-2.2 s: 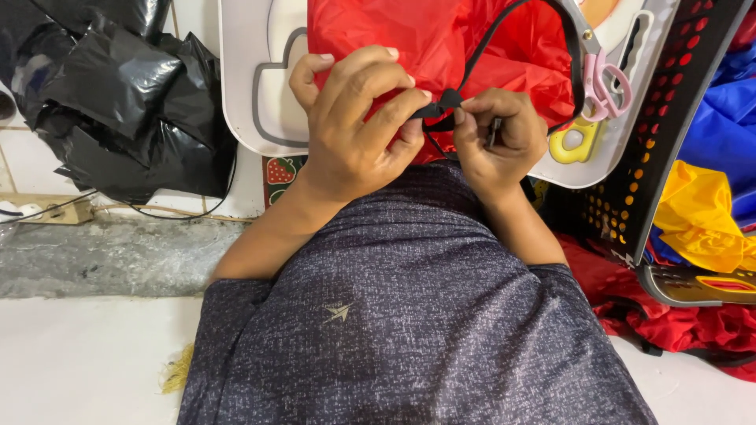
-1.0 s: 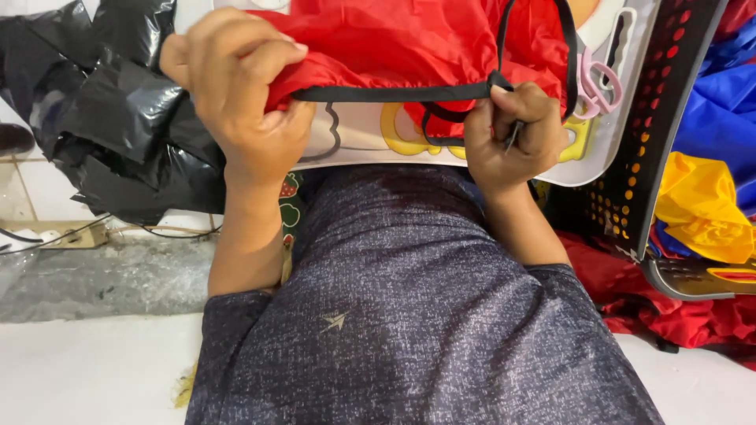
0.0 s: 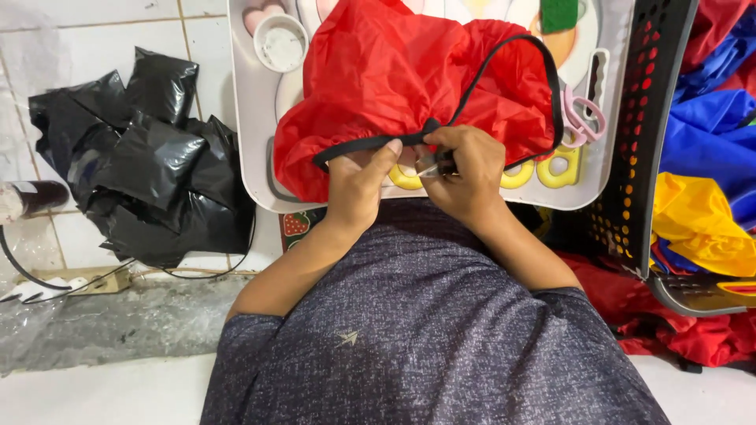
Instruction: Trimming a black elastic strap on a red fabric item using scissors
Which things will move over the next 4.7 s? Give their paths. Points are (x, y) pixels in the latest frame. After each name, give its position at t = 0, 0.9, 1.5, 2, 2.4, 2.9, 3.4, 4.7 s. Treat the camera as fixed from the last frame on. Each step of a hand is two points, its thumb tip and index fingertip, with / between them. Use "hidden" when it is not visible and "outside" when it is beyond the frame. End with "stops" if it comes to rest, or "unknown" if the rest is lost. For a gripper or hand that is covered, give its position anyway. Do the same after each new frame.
red fabric cover with black elastic trim: (408, 85) (399, 92) (401, 88) (391, 91) stops
small black thread snips: (438, 165) (458, 151) (440, 135) (422, 130) (418, 132) (419, 136) (437, 148) (422, 133)
left hand: (403, 149)/(398, 140) (388, 120)/(382, 142) (361, 107)/(370, 113) (362, 118)/(365, 105) (359, 118)/(366, 107) (359, 122)/(368, 116) (355, 119)/(367, 126) (372, 132)/(368, 118)
right hand: (422, 136)/(423, 133) (428, 119)/(445, 114) (424, 143)/(452, 117) (408, 143)/(430, 121) (406, 139)/(424, 122) (407, 145)/(426, 126) (423, 155)/(441, 130) (409, 140)/(430, 126)

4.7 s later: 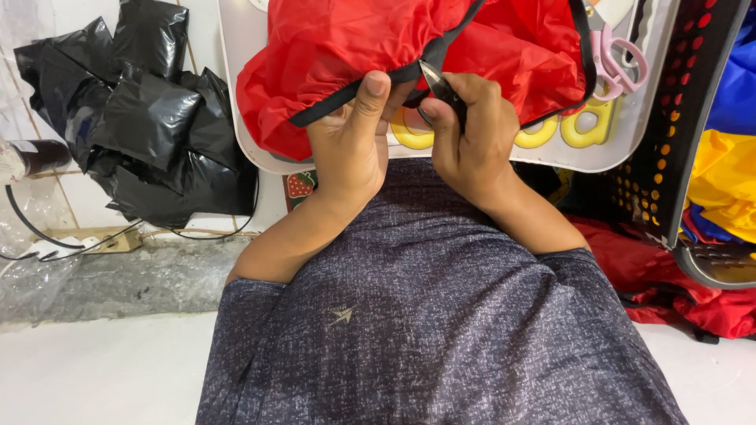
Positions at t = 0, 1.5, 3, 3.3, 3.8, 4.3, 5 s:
small black thread snips: (442, 89) (440, 88) (461, 102) (446, 89) (444, 94) (439, 98) (438, 94)
left hand: (380, 89)/(376, 71) (383, 88)/(380, 86) (377, 82)/(376, 71) (393, 88)/(384, 85) (393, 87)/(383, 90) (396, 86)/(384, 89) (396, 88)/(386, 99)
right hand: (426, 98)/(451, 80) (421, 99)/(451, 75) (450, 114)/(463, 90) (434, 98)/(456, 81) (431, 105)/(452, 88) (429, 108)/(447, 95) (426, 105)/(446, 86)

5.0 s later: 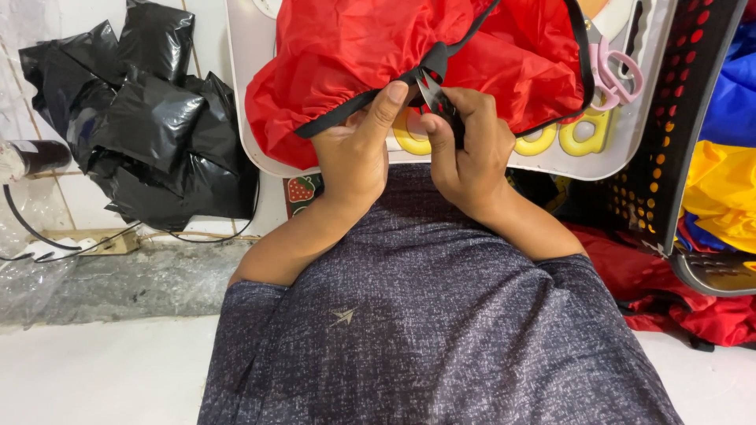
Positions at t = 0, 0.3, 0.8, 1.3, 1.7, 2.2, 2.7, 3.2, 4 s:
red fabric cover with black elastic trim: (405, 45) (405, 46) (403, 45) (400, 45) (396, 46) (395, 47) (394, 47) (393, 50) (397, 58)
small black thread snips: (439, 102) (439, 102) (440, 104) (433, 105) (439, 107) (437, 100) (446, 94) (444, 89) (484, 112)
left hand: (400, 95)/(390, 105) (398, 94)/(388, 105) (396, 89)/(387, 100) (394, 89)/(382, 98) (388, 88)/(379, 96) (393, 93)/(382, 98) (393, 93)/(380, 96) (397, 94)/(389, 100) (414, 105)/(407, 99)
right hand: (427, 111)/(448, 93) (427, 107)/(444, 93) (424, 109)/(447, 91) (415, 113)/(441, 97) (424, 110)/(450, 93) (422, 110)/(445, 92) (431, 93)/(461, 82) (427, 97)/(459, 77) (439, 88)/(454, 83)

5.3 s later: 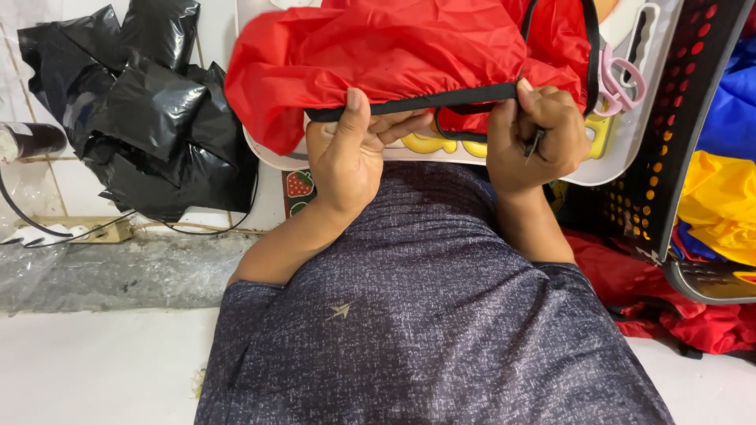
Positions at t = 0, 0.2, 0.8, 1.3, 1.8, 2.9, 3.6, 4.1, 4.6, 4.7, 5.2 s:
red fabric cover with black elastic trim: (408, 57) (405, 53) (392, 53) (387, 48) (392, 47) (400, 45) (459, 57) (452, 71) (438, 70) (441, 67) (435, 74)
small black thread snips: (533, 142) (505, 112) (454, 109) (478, 120) (480, 133) (529, 126) (528, 131) (561, 104) (540, 111) (533, 128) (499, 170)
left hand: (358, 102)/(397, 110) (363, 96)/(405, 105) (401, 109)/(398, 114) (393, 103)/(401, 103) (392, 102)/(407, 96) (286, 88)/(162, 64) (453, 124)/(440, 92) (389, 142)/(398, 144) (388, 128)/(406, 110) (395, 132)/(410, 114) (392, 115)/(374, 130)
right hand: (511, 90)/(519, 100) (475, 100)/(500, 77) (441, 124)/(470, 91) (459, 127)/(490, 105) (441, 118)/(460, 93) (502, 91)/(505, 87) (492, 100)/(494, 104) (516, 81)/(518, 82) (486, 80)/(499, 69) (474, 90)/(498, 71) (490, 98)/(493, 114)

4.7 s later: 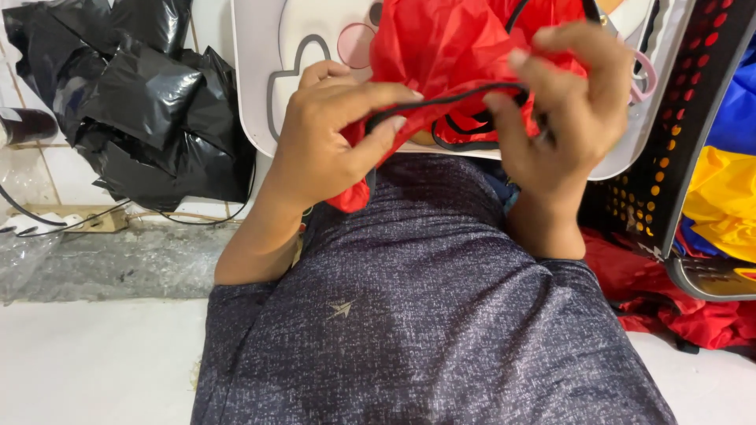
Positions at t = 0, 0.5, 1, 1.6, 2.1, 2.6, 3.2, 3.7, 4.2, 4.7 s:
red fabric cover with black elastic trim: (446, 57) (441, 63) (437, 77) (416, 63) (444, 58) (438, 62) (406, 59) (403, 32) (443, 32) (411, 35)
small black thread snips: (542, 122) (505, 165) (551, 148) (531, 99) (464, 159) (572, 121) (651, 75) (556, 61) (543, 142) (571, 129)
left hand: (397, 124)/(414, 105) (394, 107)/(376, 123) (286, 108)/(287, 103) (282, 97)/(283, 108) (360, 120)/(362, 122) (301, 98)/(284, 140) outside/(67, 35) (326, 28)/(307, 33) (387, 54)/(374, 79) (313, 51)/(296, 73)
right hand: (480, 81)/(507, 61) (497, 90)/(500, 106) (553, 91)/(553, 110) (461, 85)/(505, 69) (429, 100)/(446, 99) (565, 63)/(579, 77) (655, 11)/(672, 25) (505, 30)/(539, 12) (538, 62)/(540, 83) (561, 65)/(565, 93)

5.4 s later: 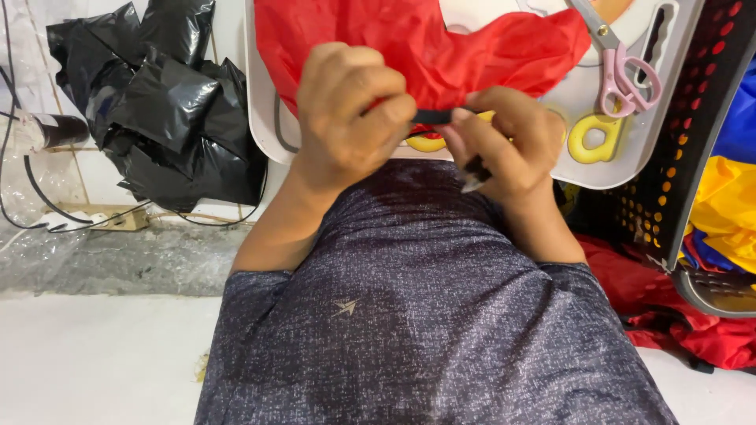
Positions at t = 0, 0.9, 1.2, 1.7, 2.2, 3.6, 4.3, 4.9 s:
red fabric cover with black elastic trim: (425, 53) (441, 61) (431, 58) (439, 64) (449, 59) (432, 64) stops
small black thread snips: (475, 174) (529, 119) (522, 128) (478, 153) (481, 149) (461, 131) (446, 125) (455, 127)
left hand: (411, 91)/(403, 105) (417, 121)/(407, 101) (412, 113)/(395, 98) (417, 119)/(423, 113) (444, 138)/(440, 94) (418, 105)/(419, 86) (415, 115)/(428, 101) (406, 114)/(424, 100)
right hand: (446, 114)/(467, 114) (502, 80)/(512, 83) (464, 106)/(492, 70) (444, 119)/(447, 107) (449, 115)/(455, 104) (449, 136)/(458, 77) (423, 139)/(445, 104) (431, 139)/(453, 104)

